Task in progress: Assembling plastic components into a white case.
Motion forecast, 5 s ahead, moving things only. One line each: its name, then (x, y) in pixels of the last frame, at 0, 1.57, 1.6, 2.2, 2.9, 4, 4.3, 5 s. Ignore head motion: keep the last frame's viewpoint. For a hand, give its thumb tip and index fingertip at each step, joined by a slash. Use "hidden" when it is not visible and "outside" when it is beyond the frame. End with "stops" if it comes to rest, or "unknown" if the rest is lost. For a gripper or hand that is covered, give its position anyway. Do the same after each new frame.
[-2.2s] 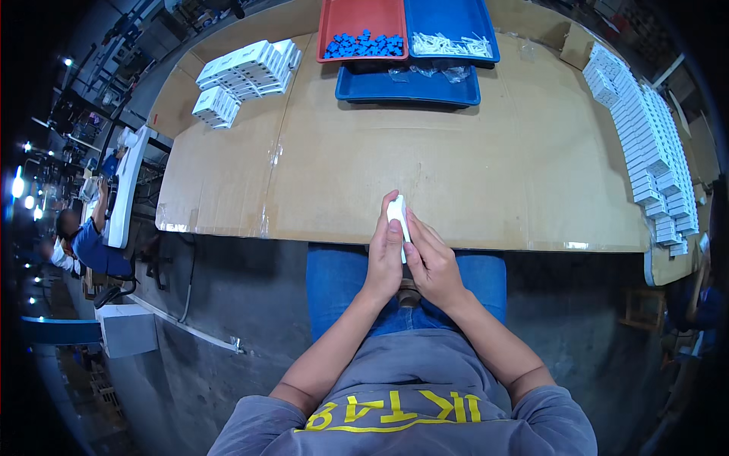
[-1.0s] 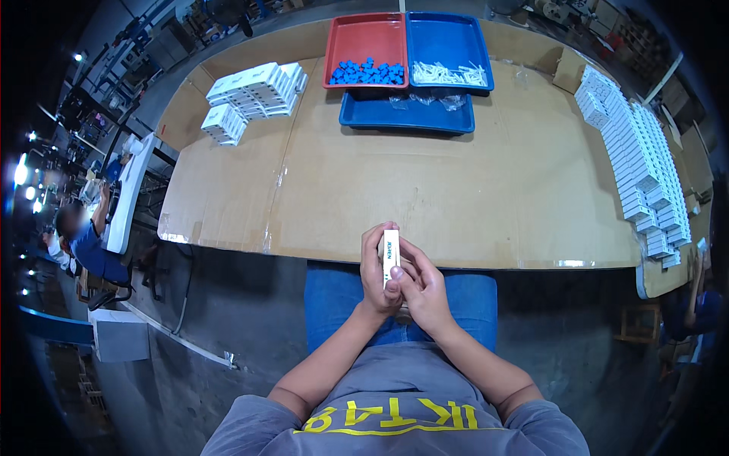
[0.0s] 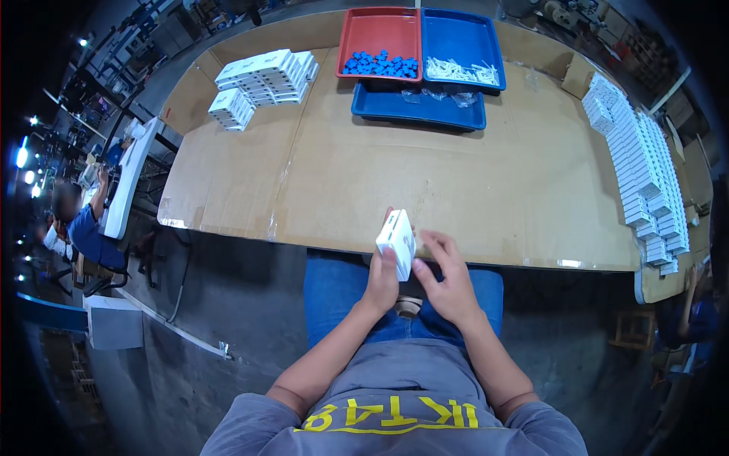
white plastic case base: (392, 243) (412, 261) (413, 261) (414, 247) (405, 250) (414, 261) (410, 256) (403, 244)
white square case lid: (403, 244) (423, 260) (423, 260) (424, 250) (417, 251) (424, 258) (418, 256) (413, 244)
left hand: (382, 247)/(394, 216) (406, 247)/(418, 238) (410, 248)/(425, 243) (416, 242)/(428, 242) (407, 246)/(421, 248) (427, 290)/(400, 222) (402, 249)/(404, 226) (399, 250)/(394, 215)
right hand: (412, 268)/(425, 229) (422, 292)/(428, 244) (422, 293)/(426, 247) (432, 271)/(433, 242) (427, 272)/(423, 247) (424, 256)/(419, 249) (412, 271)/(423, 238) (412, 268)/(417, 239)

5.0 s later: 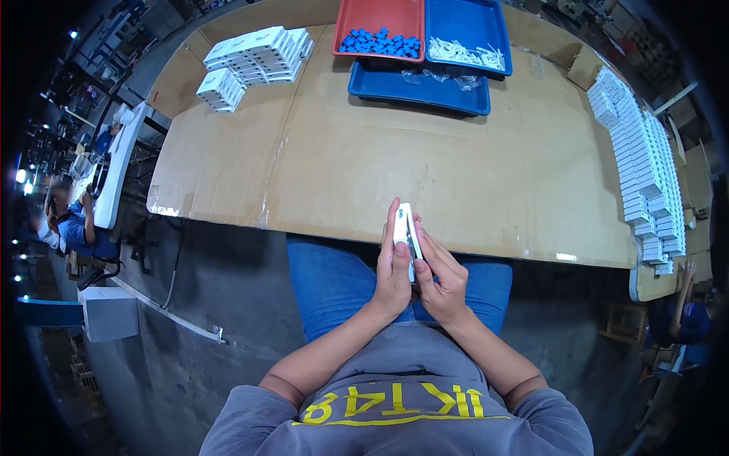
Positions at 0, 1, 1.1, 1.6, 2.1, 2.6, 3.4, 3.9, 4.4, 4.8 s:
white plastic case base: (402, 235) (402, 237) (401, 238) (398, 243) (401, 247) (398, 239) (430, 237) (398, 225) stops
white square case lid: (412, 235) (409, 237) (408, 238) (406, 243) (412, 248) (406, 236) (441, 235) (410, 227) (413, 228) (406, 230)
left hand: (398, 243)/(393, 203) (412, 254)/(396, 205) (409, 255)/(395, 208) (394, 259)/(393, 211) (389, 261)/(399, 213) (372, 215)/(410, 211) (408, 230)/(437, 233) (392, 222)/(407, 216) (408, 229)/(404, 212) (401, 229)/(408, 220)
right hand: (411, 261)/(417, 230) (406, 252)/(407, 225) (404, 253)/(406, 224) (402, 258)/(404, 227) (409, 259)/(409, 229) (405, 271)/(421, 216) (446, 259)/(441, 213) (416, 257)/(416, 224) (418, 253)/(419, 225) (413, 254)/(416, 230)

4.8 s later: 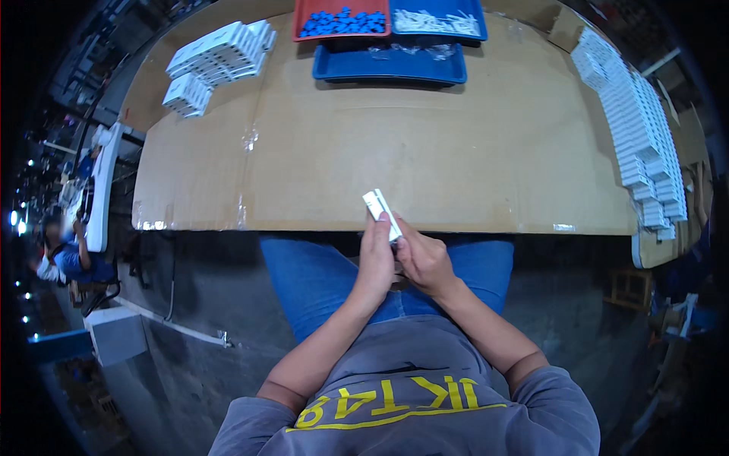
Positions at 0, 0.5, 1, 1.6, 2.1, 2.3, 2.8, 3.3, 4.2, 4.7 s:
white plastic case base: (378, 213) (382, 214) (401, 217) (375, 213) (379, 211) (365, 181) (374, 174) (363, 176) (363, 135) (363, 135)
white square case lid: (388, 215) (392, 214) (409, 214) (384, 214) (416, 196) (425, 169) (435, 159) (424, 166) (413, 131) (413, 131)
small clear plastic bag: (379, 52) (379, 52) (379, 52) (379, 52) (379, 52) (379, 52) (379, 52) (379, 52) (378, 58) (377, 145)
left hand: (382, 216)/(390, 205) (377, 202)/(398, 214) (417, 251)/(388, 179) (361, 230)/(368, 179) (336, 196)/(376, 169) (331, 167)/(357, 147) (385, 218)/(389, 191) (391, 225)/(382, 192) (387, 167)/(370, 144) (384, 146)/(400, 132)
right hand: (398, 241)/(399, 214) (414, 220)/(403, 213) (413, 219)/(405, 205) (387, 248)/(390, 210) (441, 201)/(428, 191) (446, 173)/(441, 159) (434, 194)/(436, 176) (417, 211)/(421, 187) (367, 68)/(386, 69) (443, 145)/(405, 147)

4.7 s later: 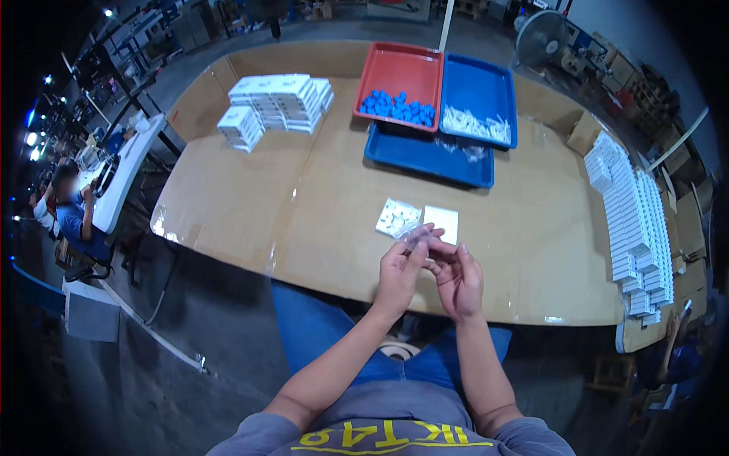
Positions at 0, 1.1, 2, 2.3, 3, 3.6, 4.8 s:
small clear plastic bag: (415, 237) (412, 299) (421, 306) (426, 302) (420, 297) (415, 302) (415, 301)
left hand: (421, 240)/(434, 229) (420, 299)/(422, 287) (420, 291)/(433, 305) (419, 292)/(428, 307) (415, 296)/(417, 297) (425, 315)/(422, 285) (423, 311)/(423, 281)
right hand: (466, 246)/(436, 243) (436, 306)/(425, 296) (434, 317)/(433, 308) (438, 311)/(439, 305) (442, 299)/(433, 294) (435, 309)/(427, 303) (433, 293)/(427, 294)

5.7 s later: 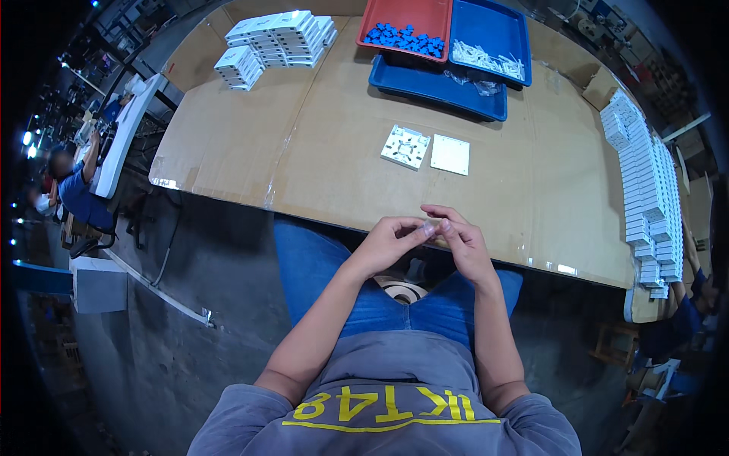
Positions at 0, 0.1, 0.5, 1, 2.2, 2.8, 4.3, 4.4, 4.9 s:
small clear plastic bag: (431, 231) (423, 240) (418, 247) (413, 242) (414, 236) (427, 227) (425, 159) stops
left hand: (432, 231)/(433, 235) (430, 231)/(434, 241) (425, 228)/(436, 245) (423, 220)/(438, 234) (412, 212)/(434, 230) (426, 208)/(446, 224) (410, 136)/(443, 147) (416, 131)/(446, 144) (419, 137)/(444, 153)
right hand: (444, 220)/(424, 222) (444, 218)/(424, 215) (430, 223)/(408, 224) (427, 219)/(413, 230) (493, 92)/(487, 90) (485, 71)/(483, 65) (485, 68)/(484, 66) (473, 100)/(473, 95) (443, 136)/(439, 132)

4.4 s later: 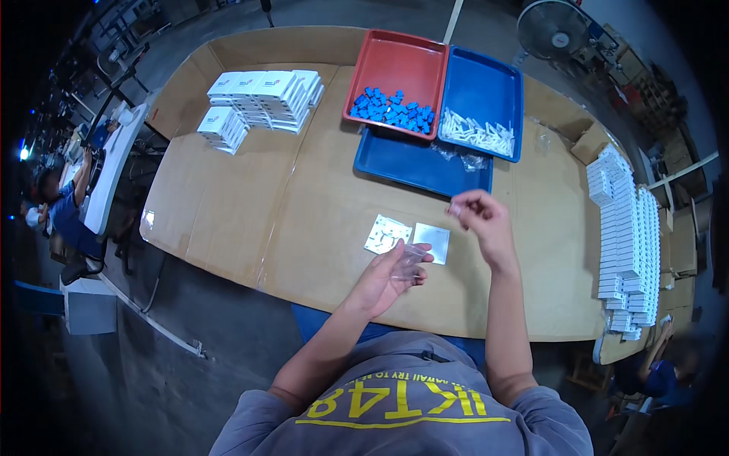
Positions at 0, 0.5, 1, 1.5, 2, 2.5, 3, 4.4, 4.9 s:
small clear plastic bag: (408, 262) (403, 268) (398, 266) (382, 274) (385, 283) (396, 267) (412, 272) (410, 272) (410, 278)
small white plastic anchor: hidden hidden hidden hidden hidden (473, 175) (424, 257) (404, 280) (404, 287)
left hand: (395, 240)/(423, 247) (398, 247)/(421, 258) (394, 244)/(414, 251) (374, 257)/(399, 265) (377, 268)/(401, 273) (384, 249)/(413, 254) (403, 254)/(425, 262) (402, 253)/(424, 260) (401, 260)/(425, 269)
right hand: (454, 209)/(454, 200) (420, 255)/(417, 250) (395, 258)/(393, 264) (485, 145)/(485, 142) (473, 140)/(474, 135) (471, 182)/(469, 177) (431, 258)/(433, 248) (432, 238)/(423, 242) (472, 140)/(470, 140)

